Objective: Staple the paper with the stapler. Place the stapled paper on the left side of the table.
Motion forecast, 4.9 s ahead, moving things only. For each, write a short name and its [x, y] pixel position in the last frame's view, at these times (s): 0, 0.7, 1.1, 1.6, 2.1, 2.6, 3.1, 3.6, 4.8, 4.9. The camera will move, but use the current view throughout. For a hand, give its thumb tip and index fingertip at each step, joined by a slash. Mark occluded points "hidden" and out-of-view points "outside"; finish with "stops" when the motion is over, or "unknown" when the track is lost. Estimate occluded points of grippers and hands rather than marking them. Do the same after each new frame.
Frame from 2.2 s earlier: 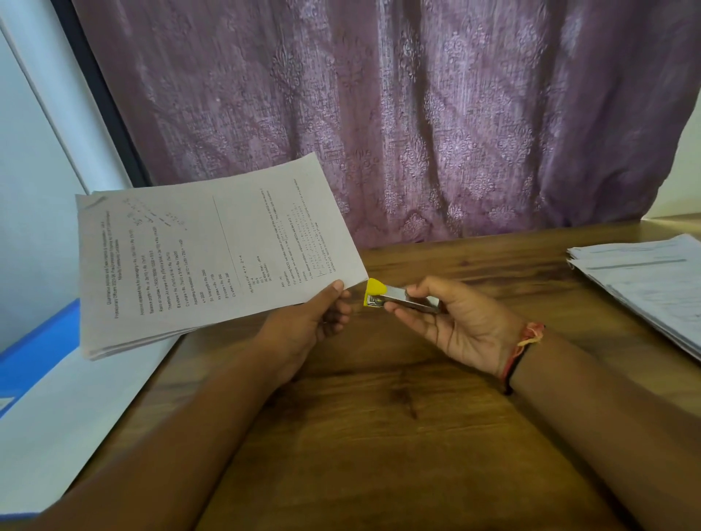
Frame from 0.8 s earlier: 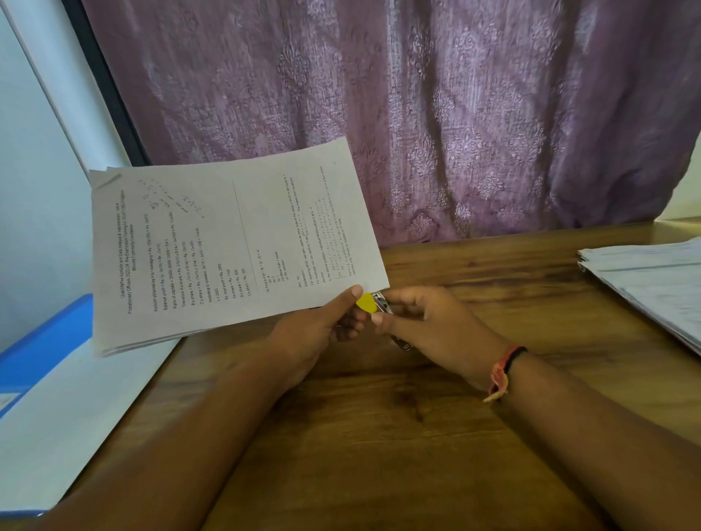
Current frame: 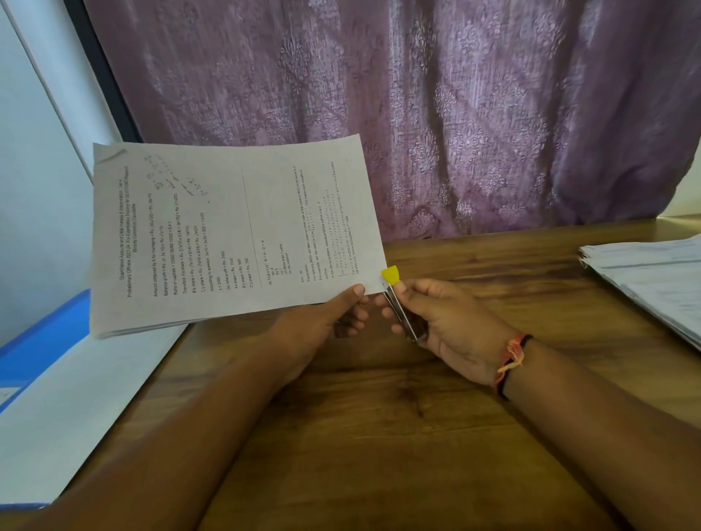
yellow and silver stapler: [402, 300] [405, 307] [405, 309] [448, 291] [455, 296] [463, 301] stops
printed sheets with pen notes: [235, 232] [245, 230] [245, 228] [249, 231] [316, 257] [322, 313] [306, 309] [298, 314] [318, 317] [318, 317]
left hand: [359, 287]/[365, 296] [363, 293]/[370, 302] [363, 294]/[368, 298] [360, 294]/[364, 303] [352, 352]/[348, 359] [278, 327]/[277, 325] [253, 326]/[245, 329] [252, 315]/[230, 312] outside/[675, 291] outside/[652, 288]
right hand: [395, 285]/[380, 294] [393, 293]/[383, 300] [391, 296]/[381, 302] [432, 293]/[452, 299] [434, 232]/[424, 244] [392, 327]/[388, 317] [377, 317]/[372, 323] [363, 314]/[369, 323] outside outside

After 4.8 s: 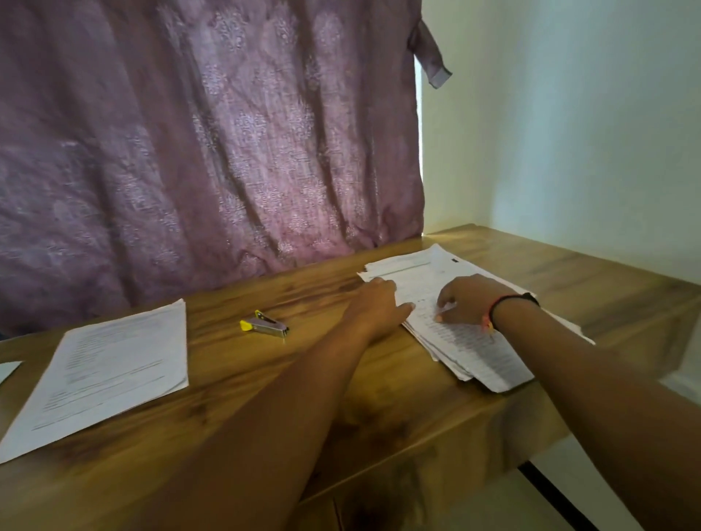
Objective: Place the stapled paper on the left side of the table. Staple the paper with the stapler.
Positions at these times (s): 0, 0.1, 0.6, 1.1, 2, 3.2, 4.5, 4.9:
handwritten lined sheets: [482, 326] [482, 326] [477, 331] [479, 321] [170, 266] [114, 305] [112, 304] [110, 300]
left hand: [413, 302]/[394, 286] [412, 298]/[389, 287] [409, 294]/[387, 285] [410, 284]/[410, 270] [111, 292]/[110, 283] [81, 336]/[76, 321] [65, 347]/[72, 325] [59, 347]/[67, 324]
right hand: [432, 319]/[438, 305] [433, 319]/[438, 305] [434, 318]/[441, 304] [436, 319]/[445, 304] [253, 271]/[266, 271] [202, 311]/[202, 300] [209, 304]/[203, 293] [214, 301]/[205, 292]

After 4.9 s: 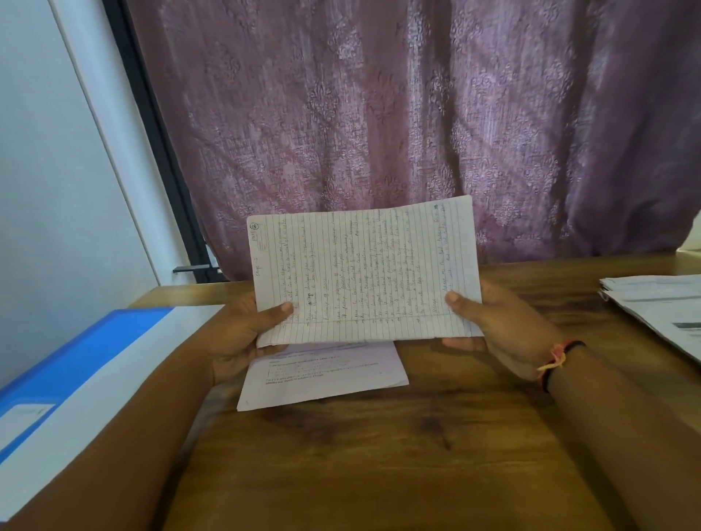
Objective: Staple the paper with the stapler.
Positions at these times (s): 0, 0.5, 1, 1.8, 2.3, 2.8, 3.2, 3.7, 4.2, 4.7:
yellow and silver stapler: [494, 333] [494, 333] [494, 333] [494, 333] [494, 333] [483, 332] [475, 332] [442, 312] [394, 339] [402, 332]
handwritten lined sheets: [364, 274] [365, 250] [320, 269] [293, 263] [269, 260] [261, 262] [243, 272] stops
left hand: [295, 310]/[298, 287] [328, 294]/[341, 287] [389, 335]/[392, 339] [383, 322]/[388, 341] [375, 316]/[381, 334] [374, 315]/[376, 330] [362, 312]/[364, 323] [359, 310]/[362, 319] [367, 309]/[370, 313] [366, 309]/[370, 321]
right hand: [447, 294]/[433, 281] [437, 286]/[427, 272] [401, 300]/[388, 288] [389, 317]/[385, 329] [388, 318]/[386, 335] [394, 319]/[391, 334] [451, 312]/[474, 313] [424, 323]/[431, 316] [379, 335]/[373, 335] [393, 307]/[377, 321]

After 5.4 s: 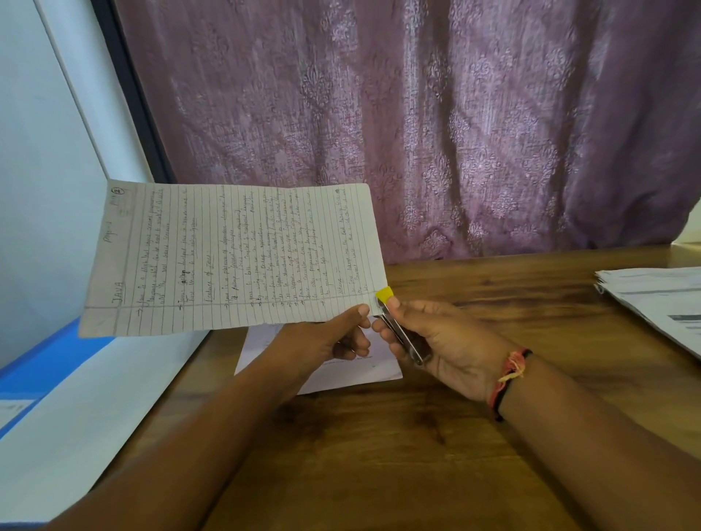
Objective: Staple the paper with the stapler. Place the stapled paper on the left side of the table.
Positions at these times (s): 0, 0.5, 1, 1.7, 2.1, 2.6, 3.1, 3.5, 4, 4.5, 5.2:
yellow and silver stapler: [400, 325] [398, 326] [445, 305] [474, 323] stops
handwritten lined sheets: [235, 258] [233, 259] [240, 262] [328, 271] [357, 323] [318, 340] [313, 340] [314, 340] [293, 331] stops
printed sheets with dark header bar: [674, 322] [674, 322] [674, 322] [674, 322] [674, 322] [674, 322] [674, 322] [674, 322] [674, 322] [674, 322] outside
left hand: [362, 306]/[368, 321] [360, 307]/[364, 322] [358, 308]/[361, 321] [392, 370]/[383, 387] [346, 360]/[343, 312] [267, 334]/[258, 323] [254, 343]/[245, 326] [262, 328]/[245, 313] [491, 322]/[493, 305] outside/[686, 336] outside
right hand: [388, 299]/[372, 317] [381, 302]/[372, 319] [428, 310]/[445, 312] [437, 239]/[435, 245] [424, 317]/[415, 304] [378, 350]/[376, 352] [361, 353]/[370, 346] [369, 335]/[375, 324] [567, 321]/[578, 297] outside outside

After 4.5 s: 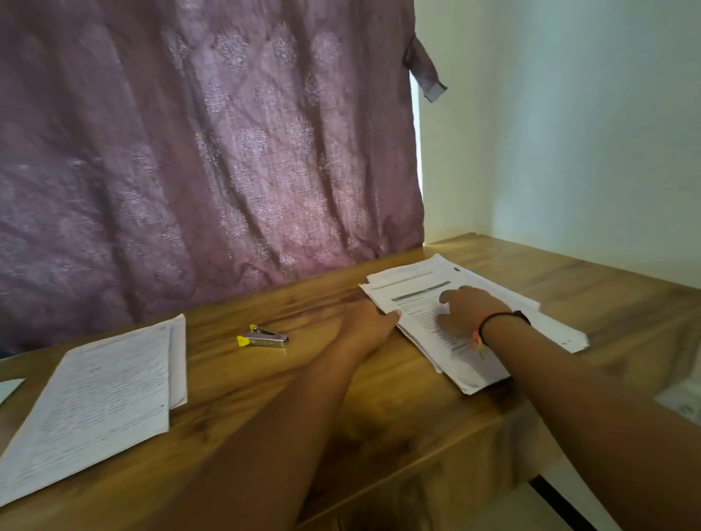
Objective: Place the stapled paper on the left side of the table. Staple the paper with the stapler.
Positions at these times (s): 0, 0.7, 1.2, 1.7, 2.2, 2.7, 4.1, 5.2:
printed sheets with dark header bar: [471, 323] [476, 333] [472, 329] [472, 330] [471, 338] [471, 338] [323, 241] [122, 312]
left hand: [398, 310]/[388, 310] [400, 306]/[400, 294] [399, 305]/[369, 284] [408, 287]/[388, 287] [420, 280]/[399, 279] [434, 287]/[410, 281] [255, 246]/[255, 240] [73, 354]/[81, 338]
right hand: [437, 314]/[441, 302] [436, 315]/[442, 312] [434, 316]/[441, 308] [436, 313]/[438, 306] [435, 310]/[442, 305] [434, 310]/[441, 302] [385, 247]/[429, 242] [226, 309]/[222, 305]

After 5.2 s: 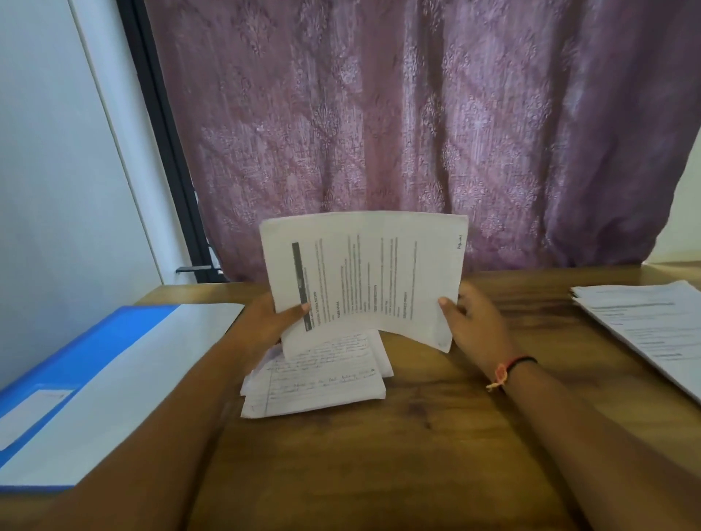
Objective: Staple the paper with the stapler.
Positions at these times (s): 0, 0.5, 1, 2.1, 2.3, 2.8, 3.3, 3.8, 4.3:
printed sheets with dark header bar: [365, 274] [367, 280] [363, 271] [370, 243] [365, 238] [313, 253] [314, 253] [309, 249] [305, 251]
left hand: [310, 301]/[311, 287] [302, 300]/[307, 287] [307, 313]/[309, 303] [288, 275]/[297, 269] [317, 279]/[328, 271] [371, 326]/[370, 300] [371, 329]/[370, 305] [373, 324]/[370, 303] [380, 325]/[382, 326]
right hand: [442, 293]/[437, 287] [457, 291]/[444, 285] [447, 297]/[441, 294] [455, 279]/[442, 269] [449, 279]/[436, 268] [412, 296]/[394, 291] [405, 309]/[391, 301] [401, 322]/[392, 309] [395, 326]/[386, 312]

